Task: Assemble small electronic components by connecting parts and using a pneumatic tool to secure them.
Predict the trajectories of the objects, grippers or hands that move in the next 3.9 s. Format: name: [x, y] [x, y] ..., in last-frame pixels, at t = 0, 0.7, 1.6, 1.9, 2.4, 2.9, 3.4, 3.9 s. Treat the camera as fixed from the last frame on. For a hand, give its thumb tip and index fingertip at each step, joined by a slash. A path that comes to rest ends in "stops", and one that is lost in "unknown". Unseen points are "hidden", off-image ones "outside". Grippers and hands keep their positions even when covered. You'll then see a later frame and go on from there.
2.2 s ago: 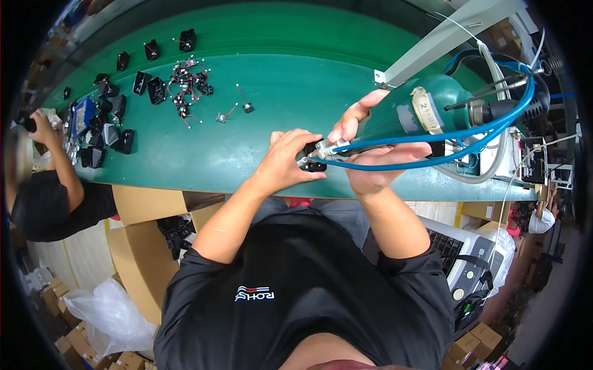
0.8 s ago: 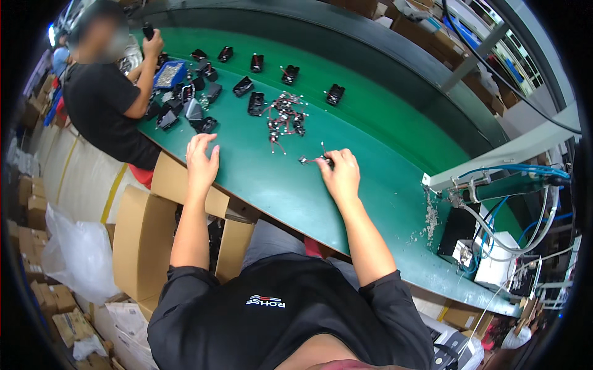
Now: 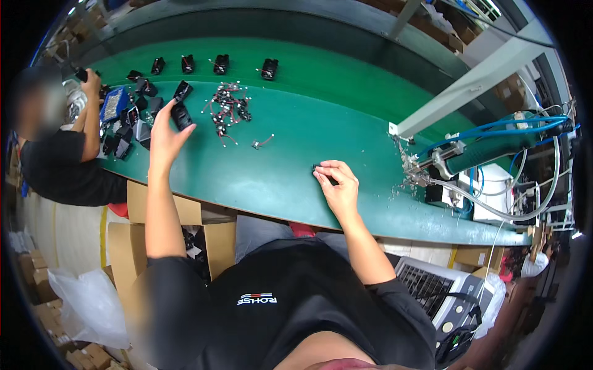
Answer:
green pneumatic screwdriver: [482, 150] [482, 150] [482, 150] [481, 154] [442, 155] [425, 164] [420, 166] [426, 151]
black plastic housing: [182, 117] [321, 198] [339, 185] stops
small wired component: [317, 169] [329, 205] [346, 192] [344, 192] hidden hidden hidden hidden
left hand: [193, 129]/[177, 102] [315, 217]/[325, 176] [334, 207]/[336, 171] [331, 206]/[332, 183] [335, 207]/[330, 190] [334, 208]/[330, 191] [336, 208]/[330, 192] [335, 208]/[338, 170]
right hand: [317, 175]/[318, 170] [322, 213]/[325, 208] [354, 202]/[353, 185] [480, 157]/[494, 150] [470, 195]/[421, 133] [445, 203]/[397, 144] [438, 204]/[392, 149] [451, 190]/[401, 131]

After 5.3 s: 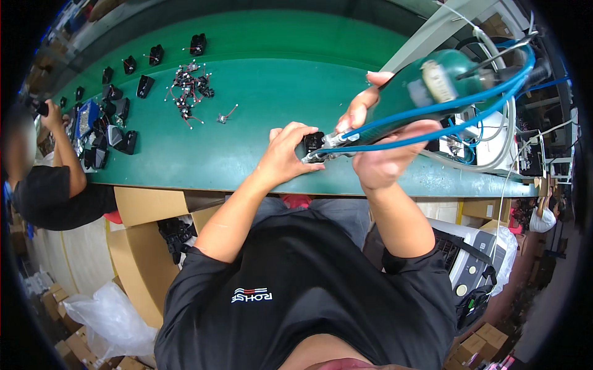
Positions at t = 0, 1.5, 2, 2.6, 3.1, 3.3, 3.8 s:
green pneumatic screwdriver: [412, 95] [465, 86] [475, 74] [499, 87] [497, 85] [489, 87] [471, 92]
black plastic housing: [313, 147] hidden [218, 43] stops
left hand: [319, 170]/[316, 130] [246, 43]/[250, 20] [359, 134]/[364, 127] [365, 135]/[368, 133] [361, 134]/[363, 132] [364, 133]/[366, 132] [356, 134]/[362, 124]
right hand: [450, 138]/[373, 71] [482, 125]/[432, 72] [498, 109]/[443, 55] [515, 123]/[458, 60] [512, 119]/[456, 59] unknown

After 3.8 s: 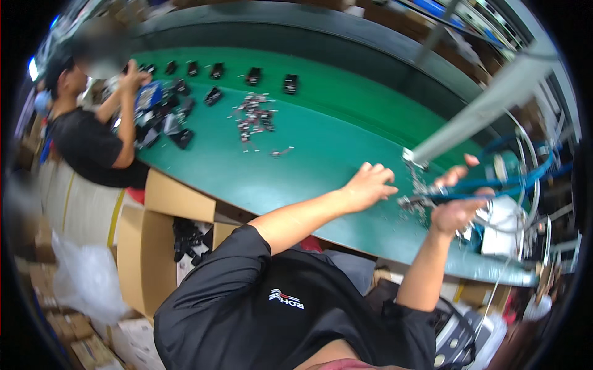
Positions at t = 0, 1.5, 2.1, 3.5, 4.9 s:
green pneumatic screwdriver: [482, 178] [474, 158] [474, 158] [474, 158] [448, 158]
black plastic housing: [183, 139] [295, 194] [294, 194] [328, 199] [336, 200]
small wired component: [277, 153] [337, 195] [337, 198] [327, 206] hidden
left hand: [382, 199]/[389, 192] [306, 214]/[305, 178] [305, 212]/[298, 176] [324, 217]/[335, 185] [332, 221]/[332, 205]
right hand: [488, 204]/[470, 156] [338, 197]/[345, 195] [341, 203]/[332, 199] [330, 214]/[331, 209] [490, 177]/[458, 129]

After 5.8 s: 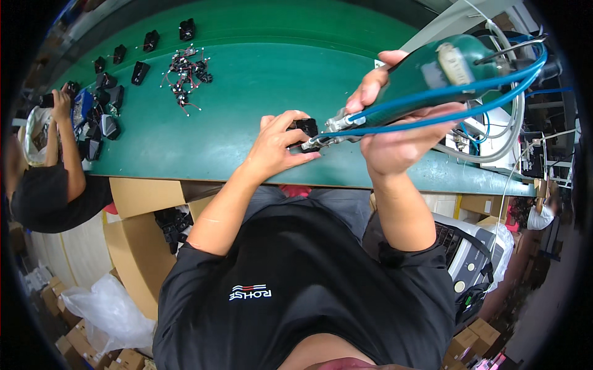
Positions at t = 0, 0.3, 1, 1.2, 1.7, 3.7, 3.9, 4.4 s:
green pneumatic screwdriver: [426, 81] [414, 90] [440, 76] [447, 74] [401, 83] [490, 47] stops
black plastic housing: [307, 135] [307, 135] [308, 136] [309, 140] [306, 141] [210, 25] stops
black plastic housing: [140, 73] [140, 73] [140, 73] [140, 73] [140, 73] [153, 115] [172, 175] [236, 168]
small wired component: hidden hidden hidden hidden hidden hidden [221, 80] [303, 143]
left hand: [314, 159]/[306, 143] [314, 158]/[306, 143] [313, 157]/[311, 133] [313, 160]/[314, 120] [313, 160]/[316, 120] [160, 110]/[140, 94] [181, 171]/[174, 160] [262, 183]/[241, 139]
right hand: [477, 129]/[391, 48] [455, 124]/[384, 58] [498, 129]/[409, 36] [502, 133]/[405, 33] [441, 120]/[357, 57] [224, 96]/[227, 78] [217, 89]/[216, 74] [298, 142]/[295, 134]

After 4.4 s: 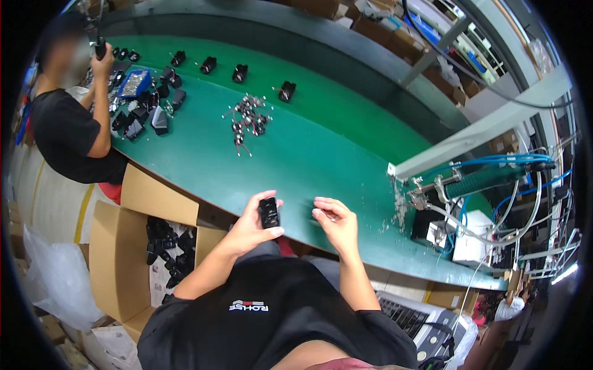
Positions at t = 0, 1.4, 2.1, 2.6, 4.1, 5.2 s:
green pneumatic screwdriver: [482, 179] [482, 179] [482, 179] [448, 189] [427, 205] [416, 193]
black plastic housing: [269, 213] [324, 235] [345, 209] [341, 211] [340, 210] [337, 215]
small wired component: [320, 213] [313, 239] [331, 212] hidden hidden hidden
left hand: [282, 233]/[275, 192] [308, 244]/[325, 217] [328, 227]/[338, 199] [331, 232]/[330, 216] [334, 229]/[334, 214] [330, 233]/[339, 200]
right hand: [316, 210]/[316, 203] [316, 247]/[319, 241] [454, 212]/[481, 205] [474, 217]/[444, 161] [439, 237]/[407, 179] [423, 221]/[392, 171]

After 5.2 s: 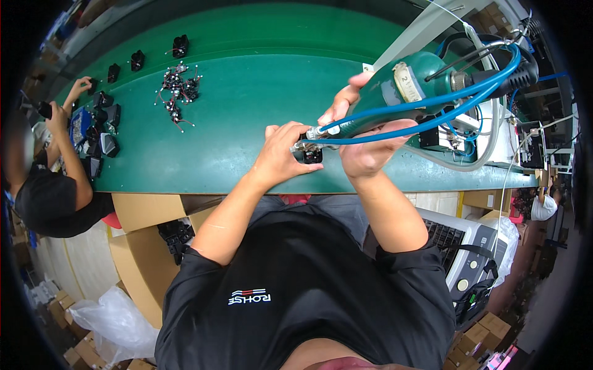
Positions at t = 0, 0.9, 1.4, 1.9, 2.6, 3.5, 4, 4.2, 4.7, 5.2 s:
green pneumatic screwdriver: [394, 92] [444, 100] [495, 58] [495, 58] [495, 58] [495, 58] [495, 58] [495, 58] [495, 58] [440, 31]
black plastic housing: [310, 149] [231, 35] [206, 36] stops
black plastic housing: [108, 145] [108, 145] [108, 145] [102, 147] [208, 166] [238, 190] [278, 169] [283, 171] [288, 170] [305, 148]
small wired component: hidden hidden hidden [198, 115] [287, 149] [250, 121] [290, 176] [294, 178] [291, 175] [305, 153]
small wired component: hidden hidden hidden hidden [257, 132] [204, 91] stops
left hand: [319, 168]/[313, 129] [238, 47]/[234, 20] [123, 140]/[104, 139] [126, 143]/[111, 141] [206, 163]/[214, 141] [261, 203]/[236, 153] [292, 187]/[278, 142] [296, 188]/[284, 144] [294, 184]/[290, 145] [310, 167]/[305, 145]
right hand: [415, 135]/[350, 73] [473, 120]/[441, 75] [213, 122]/[215, 103] [194, 119]/[198, 108] [285, 153]/[285, 144] [252, 126]/[259, 122] [293, 179]/[291, 174] [298, 179]/[296, 176] [297, 176]/[297, 168] [470, 16]/[458, 9]

